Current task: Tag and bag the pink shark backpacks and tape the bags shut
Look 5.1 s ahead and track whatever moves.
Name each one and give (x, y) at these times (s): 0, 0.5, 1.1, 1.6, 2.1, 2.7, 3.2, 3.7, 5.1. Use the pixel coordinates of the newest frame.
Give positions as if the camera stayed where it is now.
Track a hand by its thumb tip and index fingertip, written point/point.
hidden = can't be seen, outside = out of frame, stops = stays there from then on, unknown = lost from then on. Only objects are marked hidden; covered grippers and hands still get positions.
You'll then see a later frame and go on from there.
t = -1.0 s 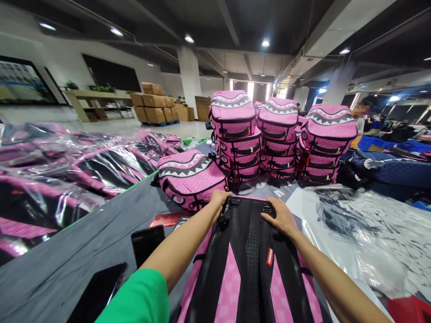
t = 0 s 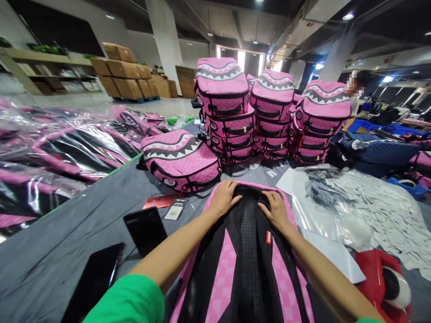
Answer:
pink shark backpack: (246, 258) (246, 254) (244, 243) (243, 236) (243, 232) (245, 229) (247, 240) (251, 269) (249, 250)
left hand: (239, 198)/(238, 189) (242, 190)/(238, 189) (256, 211)/(250, 195) (254, 201)/(253, 190) (258, 252)/(252, 250) (248, 246)/(253, 228) (247, 250)/(254, 231) (250, 236)/(250, 211) (264, 228)/(262, 210)
right hand: (259, 203)/(259, 194) (251, 194)/(257, 189) (269, 189)/(264, 181) (262, 193)/(259, 184) (241, 225)/(239, 213) (239, 268)/(232, 265) (237, 284)/(229, 281) (250, 221)/(250, 206) (347, 182)/(349, 185)

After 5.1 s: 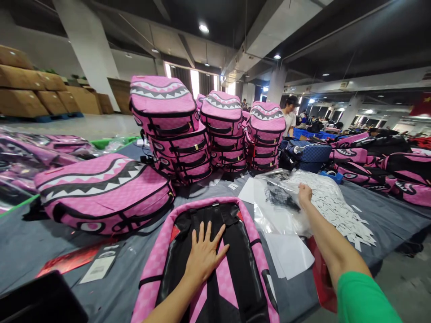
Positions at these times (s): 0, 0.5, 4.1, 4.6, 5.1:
pink shark backpack: (210, 274) outside stops
clear plastic bag: (283, 199) (244, 223) (211, 244) stops
left hand: (227, 243)/(224, 224) (202, 242)/(208, 235) unknown
right hand: (291, 180)/(293, 182) (204, 233)/(209, 242) unknown

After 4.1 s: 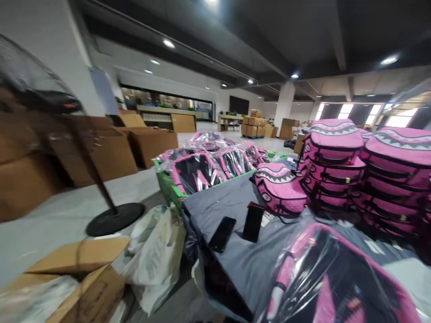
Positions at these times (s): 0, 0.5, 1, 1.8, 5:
clear plastic bag: (333, 285) (333, 285) (329, 280) (324, 273) (326, 301)

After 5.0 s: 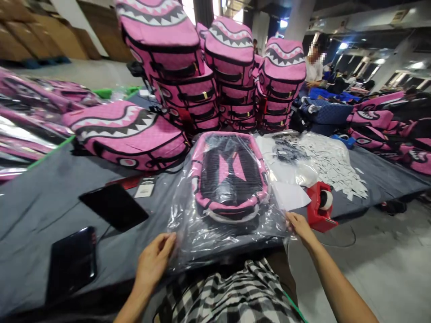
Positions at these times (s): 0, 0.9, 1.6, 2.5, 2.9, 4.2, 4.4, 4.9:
clear plastic bag: (229, 193) (225, 191) (228, 188) (227, 184) (230, 181) (224, 181) stops
right hand: (286, 211)/(287, 220) (284, 215)/(287, 224) (297, 215)/(291, 218) (292, 197)/(287, 203) (291, 197)/(286, 203) (333, 214)/(335, 222) (329, 223)/(332, 235) (255, 212)/(263, 210)

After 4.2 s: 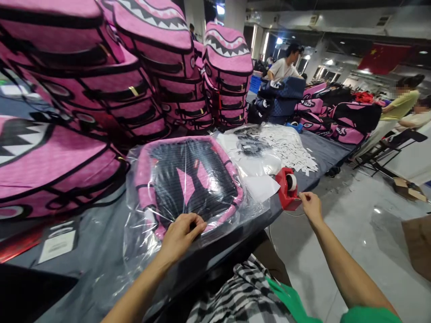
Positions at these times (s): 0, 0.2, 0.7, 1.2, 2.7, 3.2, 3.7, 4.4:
clear plastic bag: (187, 195) (187, 195) (189, 197) (189, 196) (195, 189) (193, 189) (192, 189) (187, 190)
left hand: (207, 223)/(200, 231) (206, 222)/(201, 230) (205, 222)/(202, 227) (205, 220)/(201, 228) (168, 231)/(167, 238) (168, 231)/(166, 241) (167, 230)/(167, 239) (167, 231)/(170, 235)
right hand: (299, 193)/(301, 198) (297, 202)/(302, 210) (231, 219)/(239, 213) (229, 206)/(231, 205) (290, 190)/(290, 189) (297, 190)/(300, 194) unknown

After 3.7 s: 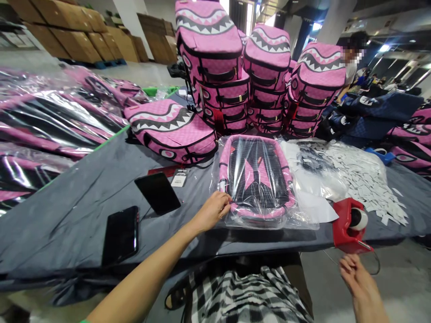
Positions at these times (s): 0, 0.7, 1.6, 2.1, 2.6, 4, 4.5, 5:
pink shark backpack: (256, 178) (252, 175) (261, 174) (266, 173) outside hidden hidden hidden
pink shark backpack: (172, 131) (172, 131) (172, 131) (172, 131) (172, 131) (239, 201) (243, 198) (242, 198)
clear plastic bag: (256, 181) (251, 181) (260, 175) (265, 171) outside hidden hidden hidden

